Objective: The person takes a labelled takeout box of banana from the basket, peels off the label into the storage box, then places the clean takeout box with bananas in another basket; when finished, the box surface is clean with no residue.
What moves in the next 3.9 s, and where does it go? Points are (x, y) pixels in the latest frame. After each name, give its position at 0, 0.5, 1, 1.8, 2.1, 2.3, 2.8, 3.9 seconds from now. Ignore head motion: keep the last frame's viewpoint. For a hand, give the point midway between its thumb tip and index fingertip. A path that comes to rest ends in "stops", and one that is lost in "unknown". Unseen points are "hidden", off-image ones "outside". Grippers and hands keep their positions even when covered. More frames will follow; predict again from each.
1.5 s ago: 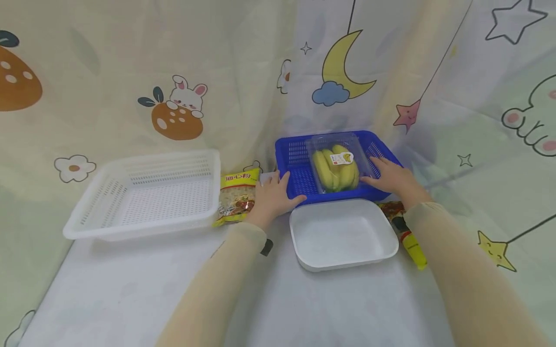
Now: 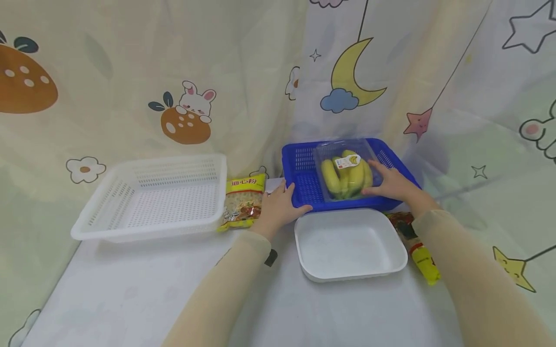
clear plastic box of bananas: (346, 172) (345, 172) (350, 170) (329, 175) (315, 184) (308, 186) (274, 208) (243, 246)
white banana label sticker: (347, 162) (346, 162) (352, 156) (328, 156) (315, 168) (307, 172) (275, 195) (241, 237)
right hand: (368, 176) (372, 169) (384, 161) (368, 157) (358, 164) (355, 164) (328, 176) (285, 214)

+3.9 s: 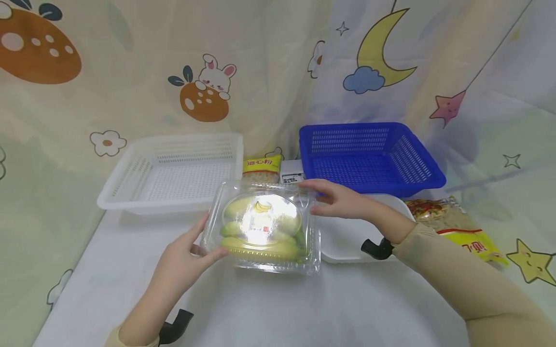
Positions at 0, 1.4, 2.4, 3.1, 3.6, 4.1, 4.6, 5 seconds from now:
clear plastic box of bananas: (262, 227) (254, 248) stops
white banana label sticker: (261, 218) (251, 240) (251, 239) (250, 240) (251, 242) (251, 234) (270, 216) (310, 196)
left hand: (219, 231) (214, 261) (218, 255) unknown
right hand: (305, 198) (284, 218) (261, 234) (256, 234) (252, 232) (254, 223) (277, 205) (320, 187)

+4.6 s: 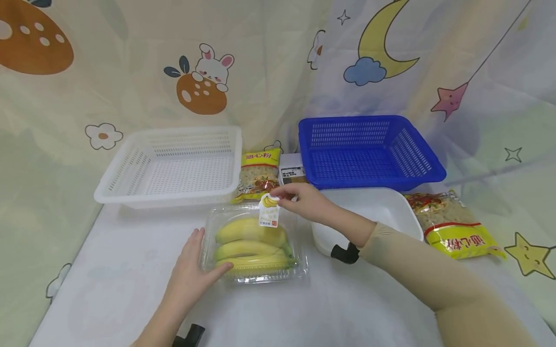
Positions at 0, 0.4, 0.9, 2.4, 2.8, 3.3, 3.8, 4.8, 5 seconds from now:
white banana label sticker: (269, 211) (310, 191) (346, 184) (348, 208) (347, 216) stops
left hand: (219, 247) (269, 237) (329, 238) (328, 236) (329, 235) (329, 236) (329, 236) (321, 225) (298, 229)
right hand: (276, 200) (320, 181) (357, 175) (355, 200) (353, 209) (353, 215) (356, 214) (332, 209) (313, 225)

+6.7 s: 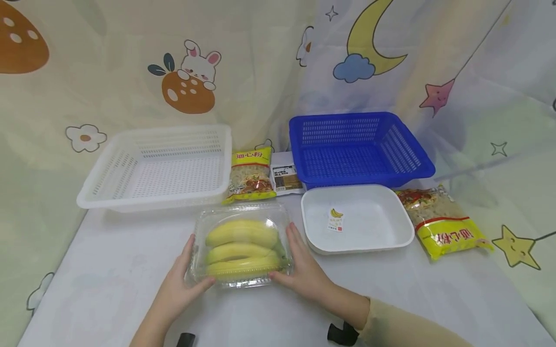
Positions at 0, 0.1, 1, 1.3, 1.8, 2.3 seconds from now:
clear plastic box of bananas: (242, 246) (241, 247) (192, 168) (181, 157) (168, 159) (168, 167)
left hand: (204, 256) (203, 257) (149, 177) (136, 161) (130, 162) (135, 171)
right hand: (279, 251) (280, 252) (232, 169) (214, 151) (196, 151) (194, 162)

